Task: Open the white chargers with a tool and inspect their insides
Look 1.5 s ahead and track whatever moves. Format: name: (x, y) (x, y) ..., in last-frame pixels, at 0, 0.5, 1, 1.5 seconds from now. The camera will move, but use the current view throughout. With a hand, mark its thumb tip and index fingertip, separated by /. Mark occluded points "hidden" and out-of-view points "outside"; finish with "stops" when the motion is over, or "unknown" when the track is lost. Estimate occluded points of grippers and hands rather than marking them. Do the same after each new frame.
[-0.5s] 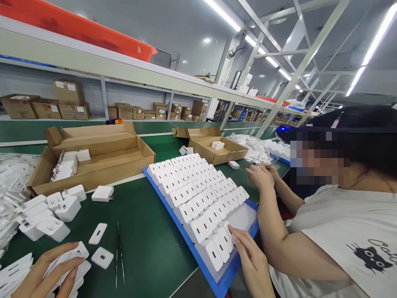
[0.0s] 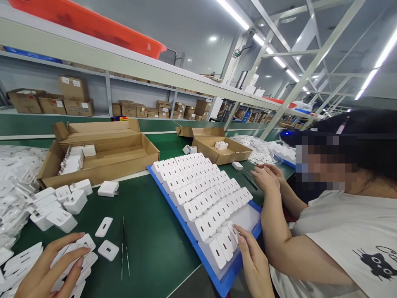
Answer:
white open-ended charger: (62, 220) (62, 220) (68, 205) (54, 229)
right hand: (239, 234)/(232, 227) (132, 265)/(118, 270) (67, 215)/(70, 204) (65, 217)/(65, 223)

